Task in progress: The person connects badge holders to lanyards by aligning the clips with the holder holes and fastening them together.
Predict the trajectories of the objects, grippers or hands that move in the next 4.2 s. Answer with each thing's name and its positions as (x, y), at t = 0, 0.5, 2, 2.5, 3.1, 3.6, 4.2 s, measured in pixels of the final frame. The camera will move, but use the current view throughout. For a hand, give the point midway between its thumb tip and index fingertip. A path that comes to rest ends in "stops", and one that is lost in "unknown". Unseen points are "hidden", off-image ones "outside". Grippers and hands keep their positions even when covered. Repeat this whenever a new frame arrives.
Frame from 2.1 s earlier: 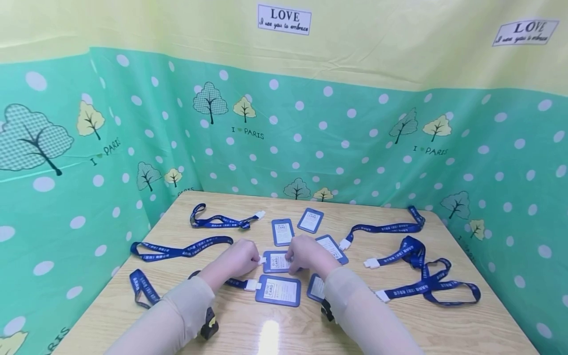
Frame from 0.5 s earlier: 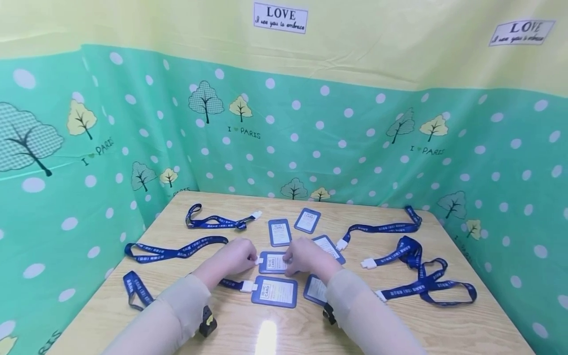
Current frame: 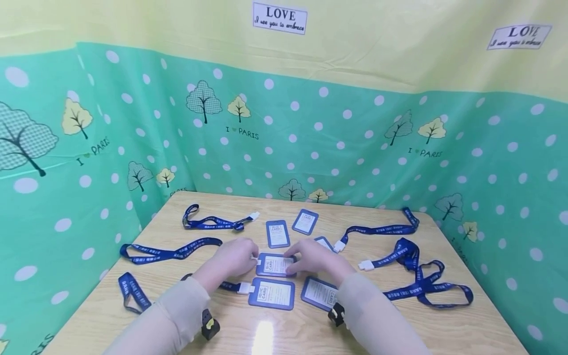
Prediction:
left hand: (254, 262) (265, 240) (267, 199) (264, 196) (258, 208) (252, 221) (251, 230)
right hand: (280, 266) (292, 231) (307, 184) (304, 186) (293, 199) (290, 206) (288, 209)

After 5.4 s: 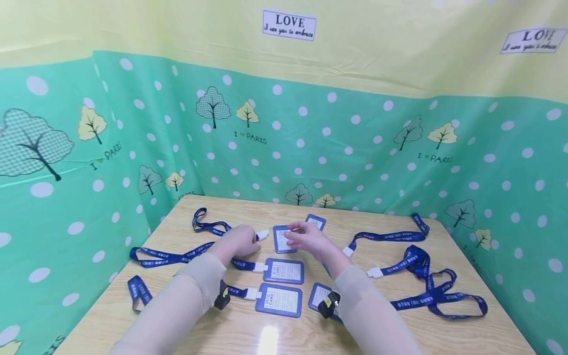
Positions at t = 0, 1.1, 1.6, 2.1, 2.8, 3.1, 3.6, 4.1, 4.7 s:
left hand: (252, 252) (259, 240) (257, 246) (255, 248) stops
right hand: (283, 232) (286, 233) (286, 235) (282, 238) (283, 227) (288, 214) (292, 198) (292, 200) (284, 223)

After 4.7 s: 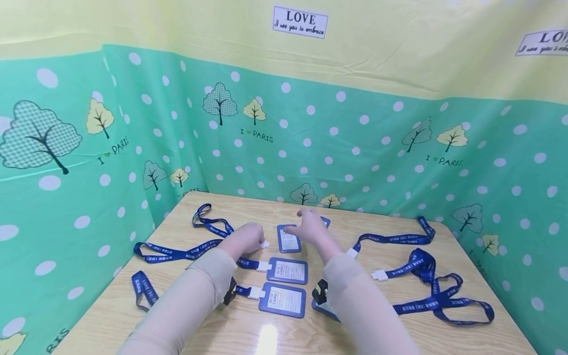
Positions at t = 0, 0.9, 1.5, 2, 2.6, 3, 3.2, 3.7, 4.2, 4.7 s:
right hand: (288, 222) (281, 248) (283, 248) (287, 251) (293, 254) (295, 250) (295, 250) (295, 252) stops

